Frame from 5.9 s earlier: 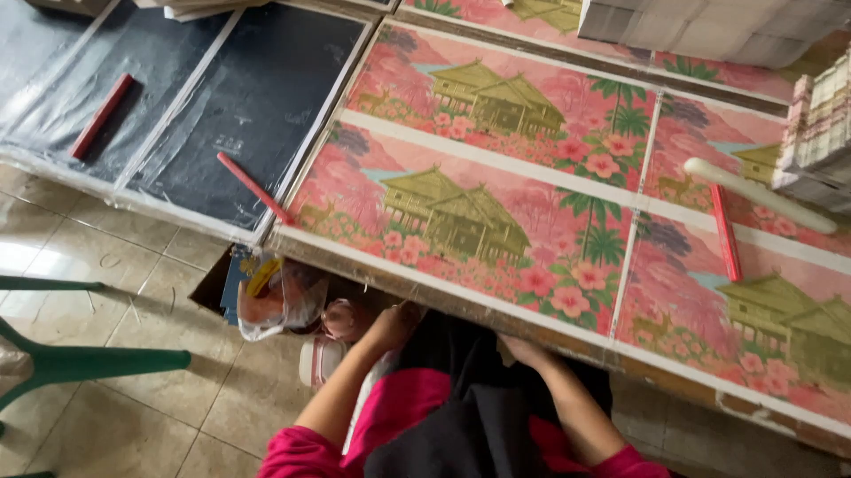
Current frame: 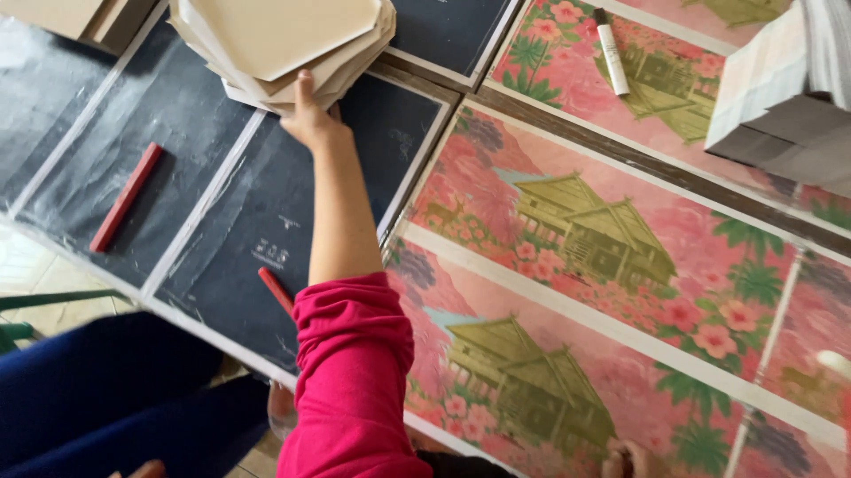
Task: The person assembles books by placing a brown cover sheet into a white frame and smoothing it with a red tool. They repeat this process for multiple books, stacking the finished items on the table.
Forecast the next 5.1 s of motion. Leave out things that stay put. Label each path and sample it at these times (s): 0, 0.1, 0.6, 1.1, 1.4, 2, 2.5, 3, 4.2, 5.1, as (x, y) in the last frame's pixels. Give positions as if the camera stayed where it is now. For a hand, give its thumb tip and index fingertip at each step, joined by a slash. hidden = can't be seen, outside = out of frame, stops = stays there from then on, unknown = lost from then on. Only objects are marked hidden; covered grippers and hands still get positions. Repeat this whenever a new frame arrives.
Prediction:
stack of cream and brown covers: (283, 46) (290, 57) (329, 176) (424, 287) stops
red stick tool: hidden (850, 446) (850, 446) (850, 446) (850, 446) (810, 441) outside outside outside outside
cream cover with brown board backing: (286, 20) (299, 32) (359, 167) (442, 286) (442, 286) (431, 294) (428, 355) outside outside outside
left hand: (306, 75)/(294, 91) (319, 88)/(309, 113) (355, 247)/(344, 247) (532, 412)/(500, 362) (499, 433)/(509, 431) (441, 382)/(452, 377) (421, 412)/(444, 415) outside outside outside
right hand: (616, 456)/(610, 444) (619, 444)/(617, 434) (612, 454)/(610, 442) (607, 453)/(610, 449) (609, 457)/(605, 446) (813, 476)/(835, 475) outside outside outside outside

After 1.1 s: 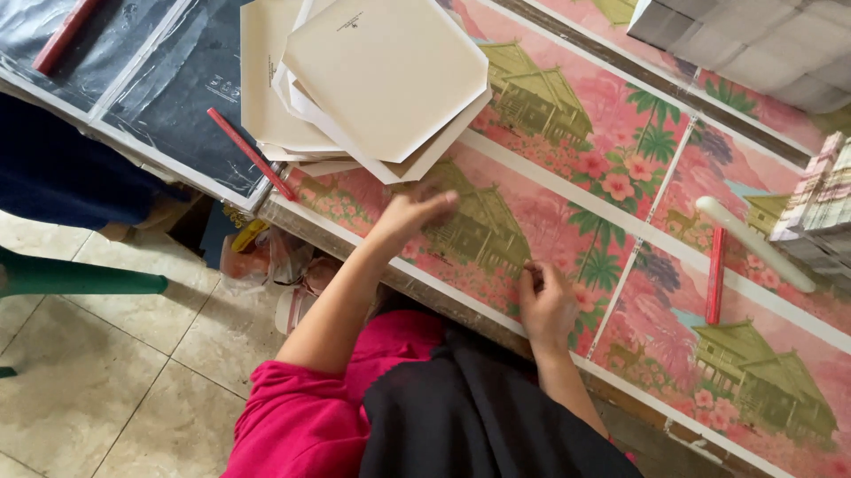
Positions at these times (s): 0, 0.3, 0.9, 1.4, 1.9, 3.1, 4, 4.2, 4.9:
red stick tool: (715, 275) (715, 275) (688, 274) (675, 329) (678, 448) (654, 460) (590, 393) (632, 399) (638, 389)
cream cover with brown board backing: (386, 73) (386, 73) (377, 95) (369, 125) (571, 294) (595, 332) (619, 313) (614, 306) (611, 308)
left hand: (459, 200)/(439, 187) (428, 198)/(435, 190) (384, 191)/(392, 168) (361, 168)/(379, 160) (569, 272)/(592, 240) (625, 405)/(654, 391) (577, 361)/(593, 342) (583, 348)/(598, 333) (557, 344)/(571, 315)
right hand: (525, 270)/(528, 267) (526, 269)/(524, 266) (687, 301)/(702, 294) (679, 356)/(691, 351) (658, 455)/(652, 437) (638, 464)/(649, 446) (577, 415)/(596, 397) (625, 421)/(643, 407) (626, 403)/(643, 389)

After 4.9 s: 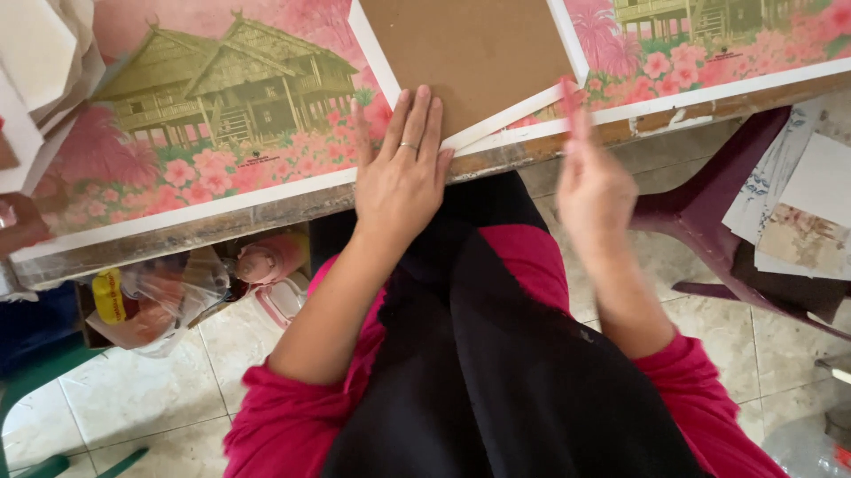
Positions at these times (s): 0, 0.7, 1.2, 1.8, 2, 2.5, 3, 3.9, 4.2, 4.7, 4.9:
red stick tool: (572, 117) (509, 208) (560, 177) (615, 178) (474, 245) (573, 149) (564, 131) (448, 228) (512, 203) (700, 107) (594, 118)
cream cover with brown board backing: (468, 46) (484, 36) (523, 110) (552, 45) (544, 1) (524, 15) (498, 43) (465, 51) outside (440, 97) (376, 147)
left hand: (451, 143)/(437, 97) (431, 70)/(396, 33) (536, 132)/(549, 79) (581, 160)/(605, 123) (577, 91)/(590, 59) (542, 136)/(576, 94) (474, 176)/(513, 78) (497, 189)/(502, 112) (321, 93)/(323, 71) (356, 129)/(359, 116) (369, 131)/(371, 114)
right hand: (569, 144)/(575, 111) (520, 222)/(510, 202) (523, 207)/(520, 193) (557, 175)/(618, 151) (445, 245)/(445, 234) (574, 181)/(589, 140) (579, 166)/(571, 116) (441, 244)/(443, 231) (509, 221)/(511, 202) (644, 114)/(643, 91) (563, 143)/(574, 144)

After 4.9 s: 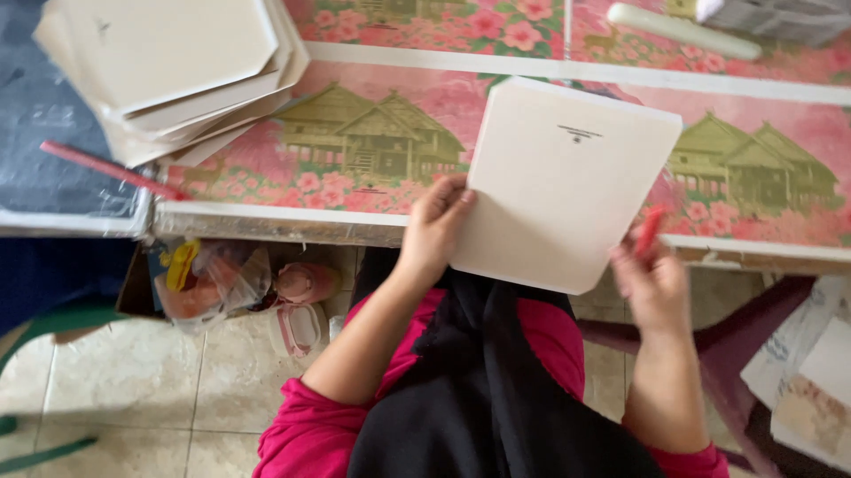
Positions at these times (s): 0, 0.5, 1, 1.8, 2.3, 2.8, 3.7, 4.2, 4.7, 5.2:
red stick tool: (648, 236) (768, 218) (780, 272) (699, 216) (777, 274) (601, 289) (647, 298) (625, 254) (562, 262) (580, 243)
cream cover with brown board backing: (565, 186) (638, 183) (816, 175) stops
cream cover with brown board backing: (173, 40) (173, 40) (189, 30) (191, 47) hidden hidden (554, 201) (557, 175) (553, 169) (552, 167)
left hand: (471, 195)/(475, 184) (473, 234)/(488, 223) (238, 76)/(222, 48) (263, 108)/(236, 85) (181, 56)/(176, 60) unknown
right hand: (618, 249)/(626, 252) (721, 227)/(737, 213) (755, 257)/(759, 242) (681, 222)/(698, 203) (742, 264)/(745, 260) (600, 291)/(599, 283) (611, 311)/(621, 309) (624, 273)/(640, 246) (570, 278)/(579, 247) (576, 257)/(582, 228)

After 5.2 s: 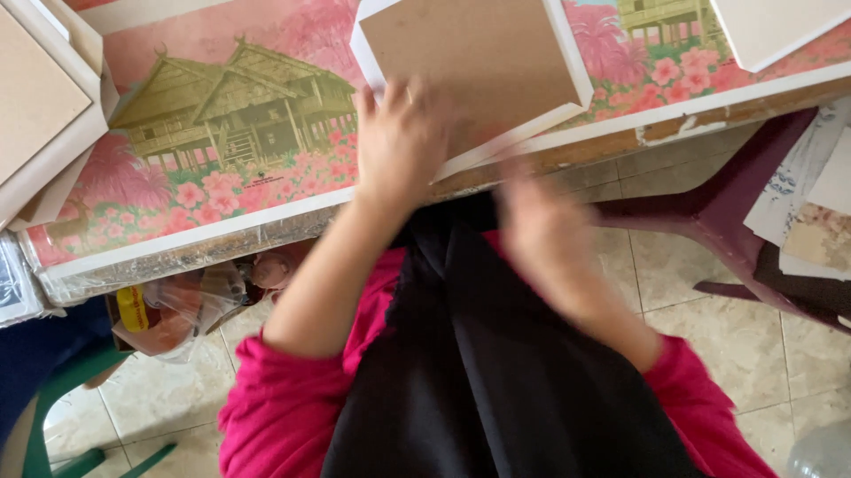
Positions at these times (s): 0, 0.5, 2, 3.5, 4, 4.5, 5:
red stick tool: (512, 170) (612, 220) (571, 143) (551, 190) (672, 135) (734, 172) (826, 142)
cream cover with brown board backing: (472, 69) (488, 95) (456, 76) outside (508, 154) (607, 88) outside
left hand: (444, 111)/(441, 100) (536, 190)/(529, 174) (515, 146)/(545, 92) (278, 130)/(279, 126) (403, 160)/(412, 136) (500, 212)/(506, 201) (272, 194)/(281, 179)
right hand: (513, 188)/(510, 151) (613, 226)/(599, 213) (580, 167)/(589, 125) (538, 214)/(533, 207) (657, 163)/(644, 141) (641, 150)/(680, 131) (789, 133)/(795, 130)

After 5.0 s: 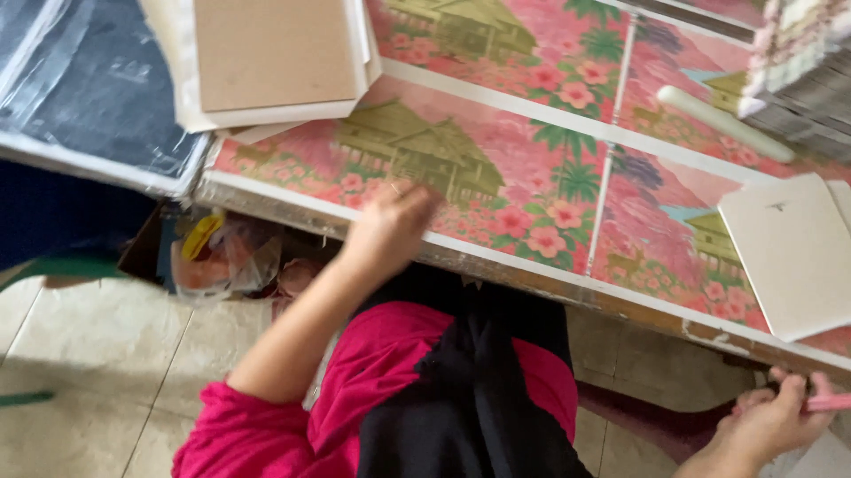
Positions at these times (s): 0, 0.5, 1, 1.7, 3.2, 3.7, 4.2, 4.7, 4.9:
red stick tool: (822, 402) (782, 424) (742, 380) (648, 344) (536, 285) (529, 284) (632, 381) (661, 349) (674, 362)
cream cover with brown board backing: (275, 42) (262, 36) (497, 44) (562, 263) (532, 202) (536, 203) (567, 215) (583, 270) (577, 276)
left hand: (424, 214)/(441, 208) (286, 62)/(289, 63) (479, 67)/(457, 74) (627, 332)/(666, 314) (508, 257)/(519, 233) (512, 222)/(511, 211) (565, 298)/(571, 288) (639, 332)/(660, 315) (636, 333)/(654, 310)
right hand: (794, 382)/(799, 382) (766, 400)/(772, 389) (730, 382)/(727, 362) (614, 336)/(659, 334) (538, 313)/(550, 280) (525, 297)/(528, 272) (636, 378)/(626, 352) (602, 333)/(629, 332) (613, 332)/(667, 336)

